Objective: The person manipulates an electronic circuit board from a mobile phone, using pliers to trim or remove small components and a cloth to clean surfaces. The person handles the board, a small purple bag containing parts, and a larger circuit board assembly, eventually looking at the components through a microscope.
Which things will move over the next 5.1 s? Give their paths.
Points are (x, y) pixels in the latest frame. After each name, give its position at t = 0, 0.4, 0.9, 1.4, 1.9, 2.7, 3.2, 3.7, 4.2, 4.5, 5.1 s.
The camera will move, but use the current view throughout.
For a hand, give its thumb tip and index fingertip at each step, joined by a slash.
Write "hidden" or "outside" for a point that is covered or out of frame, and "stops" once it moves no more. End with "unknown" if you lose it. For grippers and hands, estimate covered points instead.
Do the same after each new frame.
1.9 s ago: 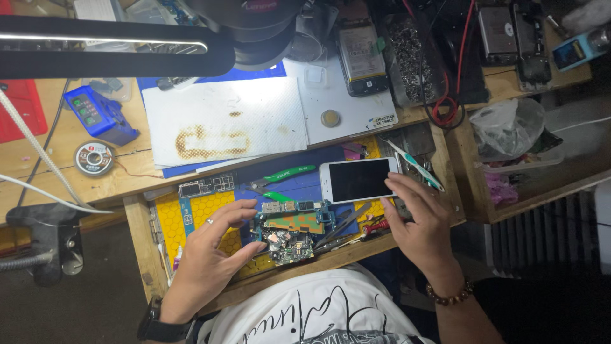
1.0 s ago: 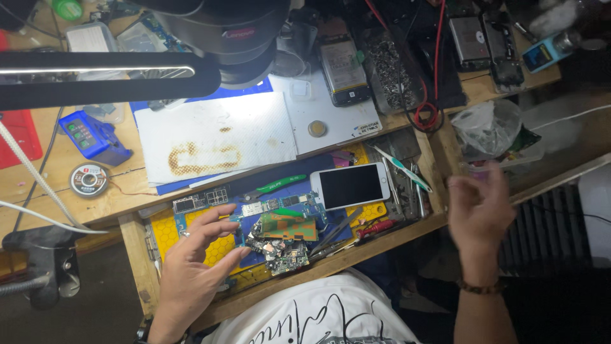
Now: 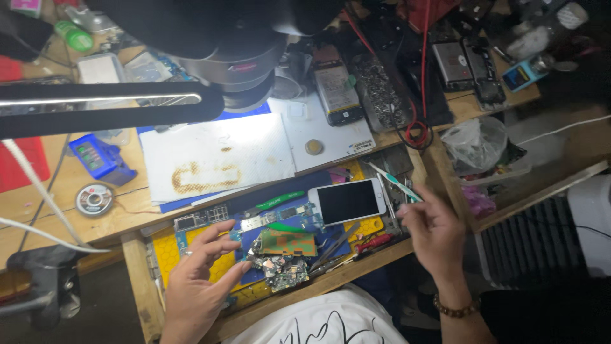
long blue phone circuit board: (272, 218) (267, 207) (241, 196) (230, 181) (232, 177) (227, 182) (238, 182) (239, 172) (239, 166) (242, 164) (239, 157)
left hand: (247, 265)/(240, 247) (247, 262)/(236, 244) (247, 256)/(223, 231) (248, 247)/(223, 225) (247, 241)/(232, 227) (254, 230)/(242, 222) (258, 234)/(254, 224) (254, 227)/(249, 215) (248, 211)/(236, 177) (249, 204)/(237, 172) (245, 195)/(235, 165)
right hand: (407, 208)/(419, 185) (320, 221)/(316, 186) (279, 190)/(271, 164) (261, 158)/(254, 143) (260, 148)/(257, 138) (280, 181)/(279, 166) (287, 228)/(280, 211) (288, 210)/(281, 201) (283, 204)/(276, 192) (283, 201)/(277, 189) (276, 203)/(269, 181)

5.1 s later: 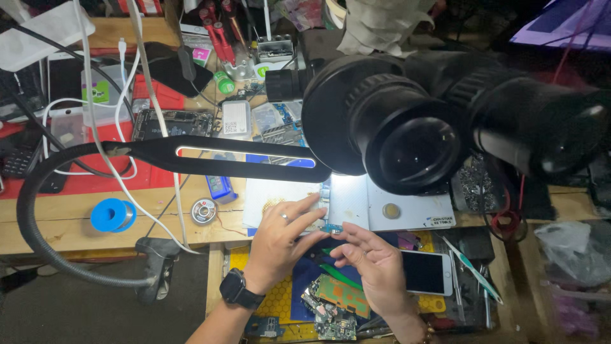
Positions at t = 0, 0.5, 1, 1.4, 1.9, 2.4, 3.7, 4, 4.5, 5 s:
long blue phone circuit board: (325, 199) (313, 195) (309, 192) (331, 183) (332, 177) (340, 177) (366, 179) (364, 171) (367, 169) (369, 168)
left hand: (323, 235)/(322, 208) (318, 208)/(304, 187) (310, 192)/(309, 181) (303, 194)/(303, 183) (302, 187)/(301, 174) (300, 182)/(302, 173) (307, 181)/(309, 172) (309, 182)/(309, 174) (306, 183)/(307, 172) (306, 179)/(306, 170)
right hand: (346, 248)/(342, 224) (317, 281)/(319, 223) (363, 244)/(363, 216) (358, 197)/(366, 173) (347, 186)/(353, 178) (346, 186)/(353, 180) (358, 182)/(363, 174) (358, 182)/(364, 175) (362, 180)/(368, 172) (366, 182)/(373, 172)

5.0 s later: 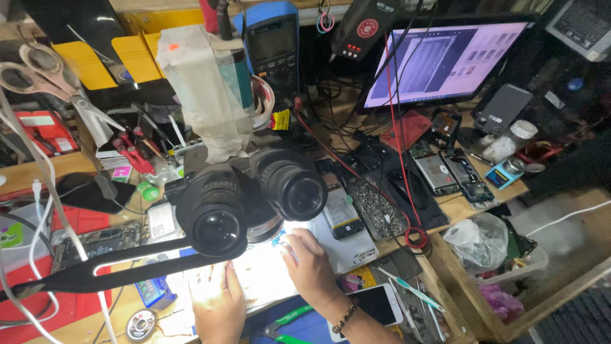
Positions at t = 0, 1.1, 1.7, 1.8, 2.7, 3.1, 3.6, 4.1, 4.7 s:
long blue phone circuit board: (277, 239) outside outside outside outside stops
green circuit board with orange back: outside outside outside outside (273, 337) (258, 339) (246, 309) (244, 276) (248, 273)
left hand: (230, 265)/(228, 257) outside outside outside outside outside/(239, 320) (246, 322)/(231, 292) (247, 288)/(236, 266) (247, 285)/(239, 263)
right hand: (283, 250)/(286, 239) (248, 332)/(243, 325) outside/(256, 339) (291, 335)/(285, 323) (308, 329)/(301, 321) (299, 316)/(292, 305) (285, 302)/(279, 272) (274, 281)/(259, 267) (277, 277)/(271, 255)

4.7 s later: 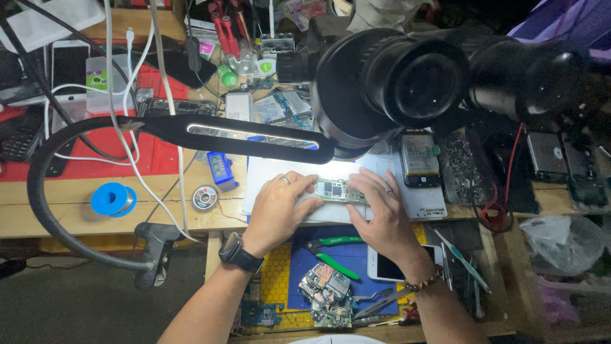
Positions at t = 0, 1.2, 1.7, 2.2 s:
green circuit board with orange back: (339, 190) (343, 184) (355, 181) (358, 178)
left hand: (319, 203)/(317, 181) (326, 187)/(324, 170) (325, 187)/(329, 169) (328, 188)/(329, 169)
right hand: (347, 207)/(350, 184) (340, 217)/(347, 190) (347, 209)/(354, 189) (346, 204)/(351, 189)

